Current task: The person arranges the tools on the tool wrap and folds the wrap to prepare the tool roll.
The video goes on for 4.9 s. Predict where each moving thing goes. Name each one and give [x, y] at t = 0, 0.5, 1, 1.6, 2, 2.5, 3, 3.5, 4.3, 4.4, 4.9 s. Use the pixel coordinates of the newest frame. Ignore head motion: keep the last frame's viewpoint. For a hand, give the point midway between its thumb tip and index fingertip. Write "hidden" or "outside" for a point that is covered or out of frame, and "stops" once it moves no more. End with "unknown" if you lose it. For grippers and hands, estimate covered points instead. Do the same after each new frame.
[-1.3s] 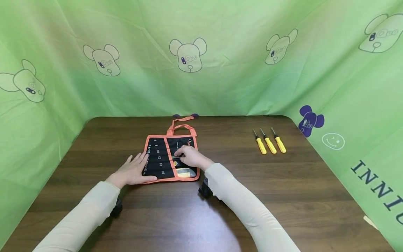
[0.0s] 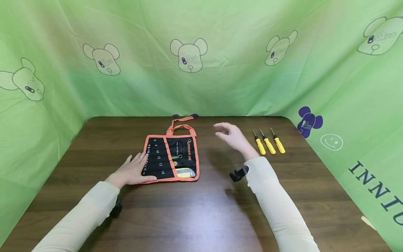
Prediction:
yellow-handled screwdriver: [259, 143] [259, 143] [259, 143] [259, 143] [259, 143] [259, 143] [256, 141] [251, 130] [229, 119] [227, 119] [207, 126]
right hand: [226, 130] [247, 123] [264, 126] [271, 138] [271, 144] [271, 146] [271, 144] [266, 133] [245, 122] [242, 123] [224, 129]

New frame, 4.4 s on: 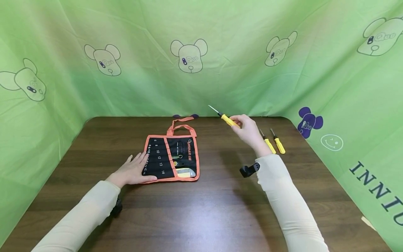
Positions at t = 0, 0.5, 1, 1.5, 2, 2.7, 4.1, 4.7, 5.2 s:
yellow-handled screwdriver: [227, 119] [207, 126] [198, 135] [194, 143] [191, 147] [188, 150] [178, 151] stops
right hand: [242, 123] [224, 129] [214, 138] [211, 145] [208, 148] [205, 150] [196, 150] [196, 150] [192, 149]

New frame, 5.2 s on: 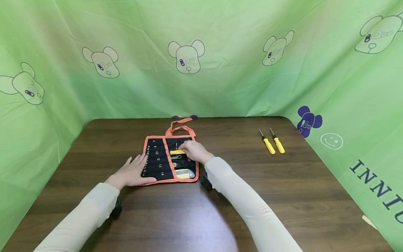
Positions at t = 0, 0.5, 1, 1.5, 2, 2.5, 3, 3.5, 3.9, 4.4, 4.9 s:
right hand: [191, 150] [189, 149] [190, 144] [201, 128] [220, 116] [246, 111] [274, 117] [278, 133] [277, 141] [277, 144] [277, 146]

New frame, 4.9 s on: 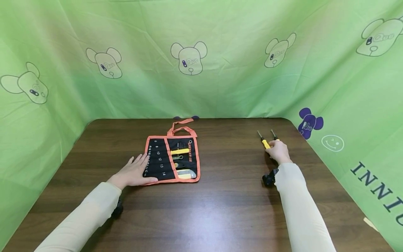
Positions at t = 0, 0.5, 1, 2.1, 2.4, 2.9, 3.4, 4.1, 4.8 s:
yellow-handled screwdriver: [265, 143] [263, 140] [259, 133] [236, 119] [228, 119] [214, 123] [200, 130] [190, 139] [186, 145]
right hand: [279, 147] [278, 145] [274, 138] [252, 123] [244, 123] [230, 126] [217, 131] [206, 140] [202, 145]

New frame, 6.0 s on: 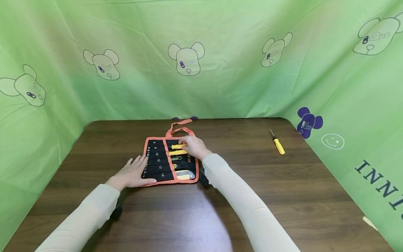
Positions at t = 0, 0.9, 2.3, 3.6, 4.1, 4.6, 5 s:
right hand: [191, 146] [189, 146] [205, 122] [267, 111] [284, 123] [290, 137] [290, 145]

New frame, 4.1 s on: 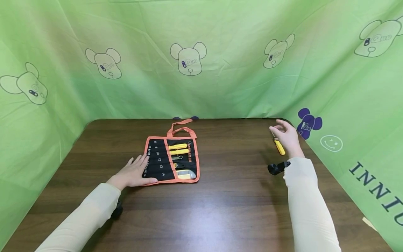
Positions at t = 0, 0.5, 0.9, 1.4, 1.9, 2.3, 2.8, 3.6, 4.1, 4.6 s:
yellow-handled screwdriver: [278, 143] [278, 143] [278, 143] [278, 143] [276, 136] [268, 125] [251, 112] [220, 110] [203, 118] [193, 129]
right hand: [284, 124] [290, 137] [290, 146] [292, 147] [291, 140] [284, 128] [268, 115] [237, 113] [221, 120] [210, 129]

